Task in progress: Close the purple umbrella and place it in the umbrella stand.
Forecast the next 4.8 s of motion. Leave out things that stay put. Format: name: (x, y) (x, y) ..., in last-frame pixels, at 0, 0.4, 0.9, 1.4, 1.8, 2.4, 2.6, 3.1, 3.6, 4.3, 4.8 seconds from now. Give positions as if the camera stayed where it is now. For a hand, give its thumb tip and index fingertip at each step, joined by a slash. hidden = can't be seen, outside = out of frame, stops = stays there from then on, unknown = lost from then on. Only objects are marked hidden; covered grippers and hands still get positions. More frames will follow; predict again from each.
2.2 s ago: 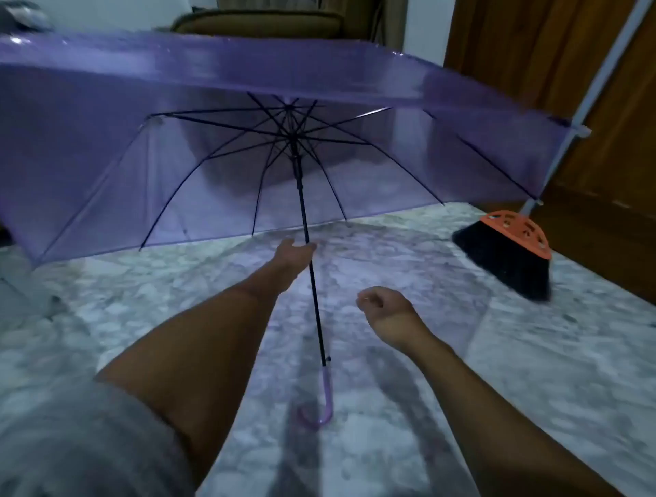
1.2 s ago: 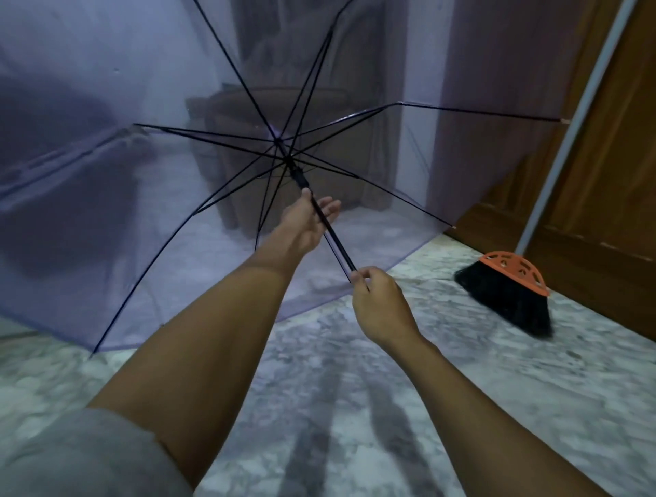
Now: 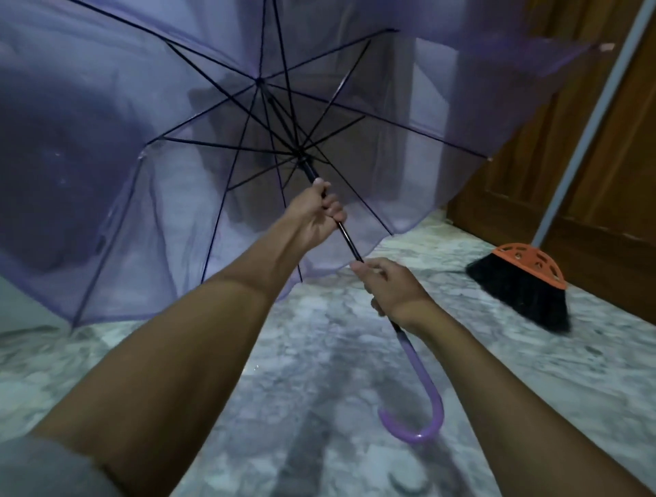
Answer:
purple umbrella: (297, 154) (273, 145) (305, 123) (352, 134) (367, 132) (373, 158) (374, 187) (308, 239) (340, 227) (364, 253) (389, 236)
left hand: (320, 185)/(329, 194) (298, 178)/(310, 188) (333, 170)/(344, 178) (376, 175)/(387, 185) (402, 177)/(424, 186) (416, 240)/(428, 251) (342, 223)/(343, 210) (305, 239)/(321, 215) (321, 215)/(333, 193) (357, 180)/(378, 188) (403, 149)/(375, 155)
right hand: (353, 259)/(356, 273) (358, 289)/(386, 320) (368, 236)/(367, 256) (391, 201)/(380, 231) (405, 189)/(388, 213) (423, 202)/(414, 227) (430, 223)/(430, 249) (411, 228)/(440, 259) (374, 260)/(386, 280) (348, 241)/(372, 204) (372, 216)/(385, 174)

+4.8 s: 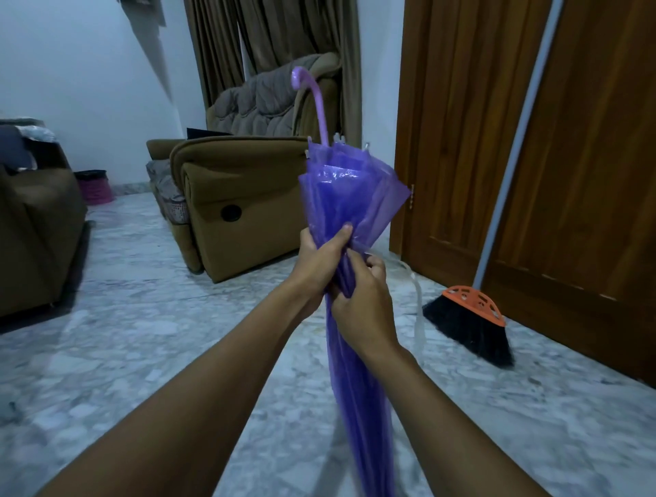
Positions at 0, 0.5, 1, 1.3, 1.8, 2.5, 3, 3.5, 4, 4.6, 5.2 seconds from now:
purple umbrella: (348, 292) outside hidden hidden hidden hidden hidden hidden hidden hidden hidden
left hand: (354, 225)/(331, 226) outside/(400, 1) unknown
right hand: (331, 281)/(340, 244) outside unknown

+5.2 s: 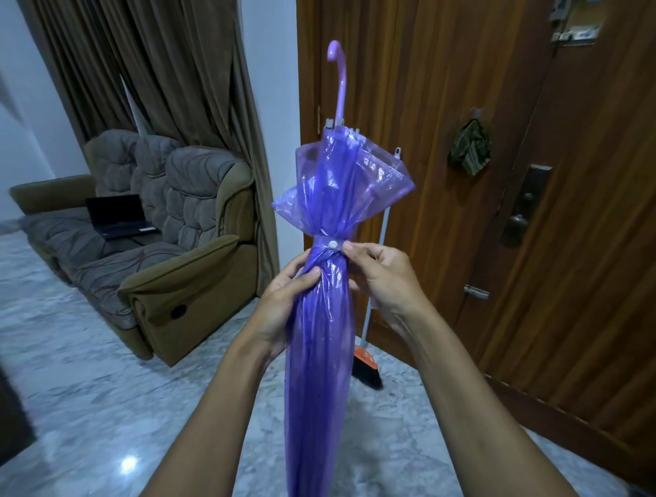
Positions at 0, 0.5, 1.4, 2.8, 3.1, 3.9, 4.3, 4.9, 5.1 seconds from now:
purple umbrella: (326, 282) (324, 275) (324, 289) (331, 280) (315, 280) (334, 283) (335, 280) (344, 285) (343, 285)
left hand: (323, 273)/(327, 251) (347, 288)/(323, 246) (320, 286)/(318, 258) (342, 275)/(343, 251) (332, 284)/(317, 253) (351, 291)/(345, 261) (340, 285)/(342, 259) (353, 286)/(346, 251) (347, 287)/(347, 248)
right hand: (343, 246)/(336, 248) (347, 237)/(336, 244) (330, 252)/(326, 263) (362, 246)/(358, 246) (345, 255)/(338, 253) (352, 256)/(345, 255) (351, 253)/(345, 251) (365, 247)/(358, 252) (362, 256)/(357, 258)

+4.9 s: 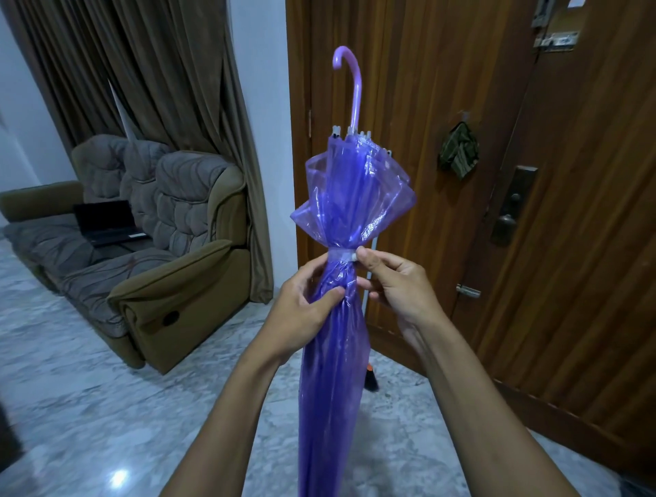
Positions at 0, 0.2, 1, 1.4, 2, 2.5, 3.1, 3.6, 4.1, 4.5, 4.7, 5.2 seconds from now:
purple umbrella: (339, 285) (338, 286) (354, 295) (397, 299) outside outside outside outside outside outside outside outside
left hand: (348, 286)/(340, 252) (342, 287)/(341, 249) (355, 291)/(363, 256) (406, 305)/(396, 266) outside outside outside outside outside outside outside outside
right hand: (358, 248)/(352, 253) (356, 256)/(351, 259) (367, 262)/(353, 261) (410, 269)/(409, 258) outside outside outside outside outside outside outside outside

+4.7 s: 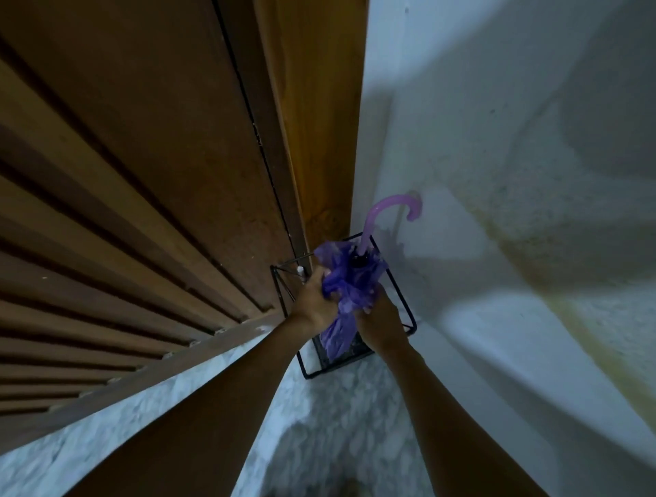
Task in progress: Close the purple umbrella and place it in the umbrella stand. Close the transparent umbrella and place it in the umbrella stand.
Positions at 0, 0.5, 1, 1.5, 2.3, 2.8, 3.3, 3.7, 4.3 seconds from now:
purple umbrella: (346, 289) (341, 283) (326, 326) (326, 326) hidden hidden hidden hidden hidden
left hand: (331, 299)/(337, 283) (336, 282)/(323, 263) outside unknown
right hand: (358, 305)/(362, 289) (358, 281)/(359, 271) outside/(59, 185) unknown

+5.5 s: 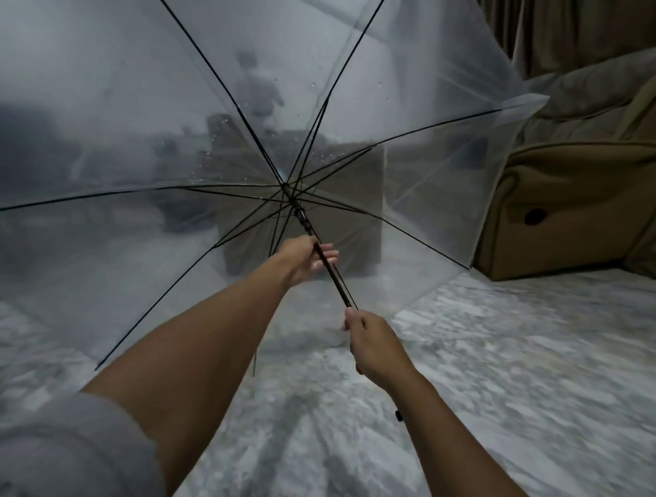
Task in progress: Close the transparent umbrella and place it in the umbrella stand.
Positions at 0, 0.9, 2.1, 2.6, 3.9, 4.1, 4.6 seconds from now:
transparent umbrella with blue handle: (295, 205) (288, 216) (239, 186) (284, 208) (237, 216) (234, 214) (262, 211)
left hand: (316, 240)/(328, 248) (312, 243)/(319, 251) (258, 212)/(265, 219) (310, 258)/(322, 262) (280, 248)/(286, 248) (275, 245)/(289, 247) (306, 252)/(328, 270)
right hand: (351, 306)/(343, 332) (338, 287)/(332, 306) (305, 303)/(314, 329) (316, 291)/(315, 311) (325, 292)/(322, 298) (316, 296)/(317, 311) (314, 286)/(310, 295)

